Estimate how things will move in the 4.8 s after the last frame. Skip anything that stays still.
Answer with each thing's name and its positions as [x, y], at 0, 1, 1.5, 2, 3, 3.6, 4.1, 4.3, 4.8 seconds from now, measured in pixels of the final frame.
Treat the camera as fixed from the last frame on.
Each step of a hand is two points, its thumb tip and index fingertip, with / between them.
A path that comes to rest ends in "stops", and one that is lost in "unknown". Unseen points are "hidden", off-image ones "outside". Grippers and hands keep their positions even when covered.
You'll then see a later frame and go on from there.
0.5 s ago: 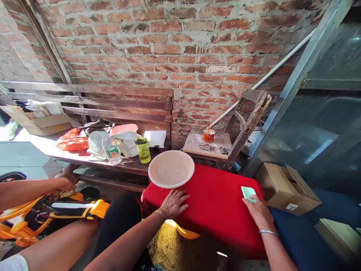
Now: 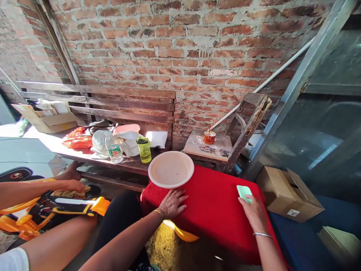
mint green scrub brush: [245, 193] [222, 190] [225, 196] hidden hidden [211, 185] [270, 202] [222, 183] [227, 184]
right hand: [241, 197]/[244, 197] [220, 196]/[222, 192] [223, 200]/[226, 198] unknown

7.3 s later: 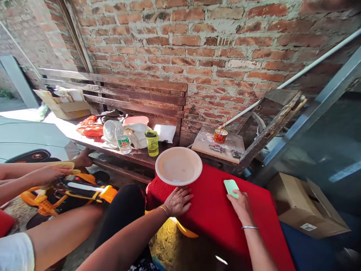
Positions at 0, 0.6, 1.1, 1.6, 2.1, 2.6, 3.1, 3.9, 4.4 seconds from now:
mint green scrub brush: [232, 188] [248, 217] [241, 221] [284, 240] [253, 236] [267, 226] [225, 206] [226, 210] [264, 223]
right hand: [229, 193]/[231, 192] [245, 221]/[248, 221] [237, 226]/[240, 224] [276, 240]/[282, 243] [249, 242]/[253, 239] [260, 228]/[265, 229] [222, 212]/[224, 210] [223, 217]/[225, 214] [258, 225]/[263, 227]

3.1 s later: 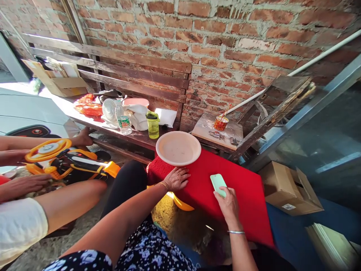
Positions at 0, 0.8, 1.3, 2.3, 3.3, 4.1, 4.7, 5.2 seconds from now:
mint green scrub brush: [219, 185] [219, 189] [252, 201] [223, 191] [221, 197] [215, 181] [257, 197] [219, 181]
right hand: [216, 190]/[218, 189] [216, 194]/[218, 192] [246, 202]/[250, 204] [219, 195]/[222, 195] [218, 203]/[221, 202] [212, 186]/[214, 185] [250, 197]/[254, 201] [215, 183]/[218, 184]

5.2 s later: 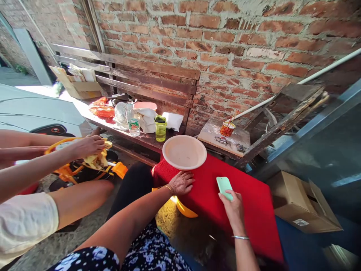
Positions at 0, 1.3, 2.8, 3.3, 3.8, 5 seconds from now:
mint green scrub brush: [225, 188] [213, 183] [262, 199] [233, 189] [237, 199] [291, 256]
right hand: [221, 191]/[224, 191] [209, 187]/[212, 186] [255, 199]/[259, 203] [230, 191]/[232, 194] [232, 200]/[236, 204] [283, 254]/[287, 261]

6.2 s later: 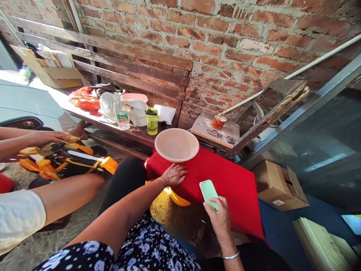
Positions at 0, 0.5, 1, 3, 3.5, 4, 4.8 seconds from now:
mint green scrub brush: [209, 194] [259, 217] [208, 191] hidden hidden hidden [194, 179]
left hand: [184, 176]/[187, 172] [185, 176]/[188, 172] [185, 176]/[188, 172] [83, 147]/[82, 145] [179, 183]/[181, 176] [173, 178]/[173, 179] [171, 173]/[171, 171]
right hand: [206, 201]/[210, 202] [251, 217]/[255, 223] [205, 196]/[208, 196] unknown

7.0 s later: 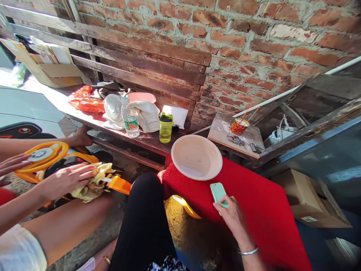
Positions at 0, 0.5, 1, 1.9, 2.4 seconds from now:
mint green scrub brush: [219, 196] [226, 192] [273, 219] [226, 218] [300, 261]
right hand: [218, 202]/[222, 205] [223, 196]/[226, 200] [262, 217]/[266, 225] [227, 229]/[229, 231] [288, 257]/[291, 264]

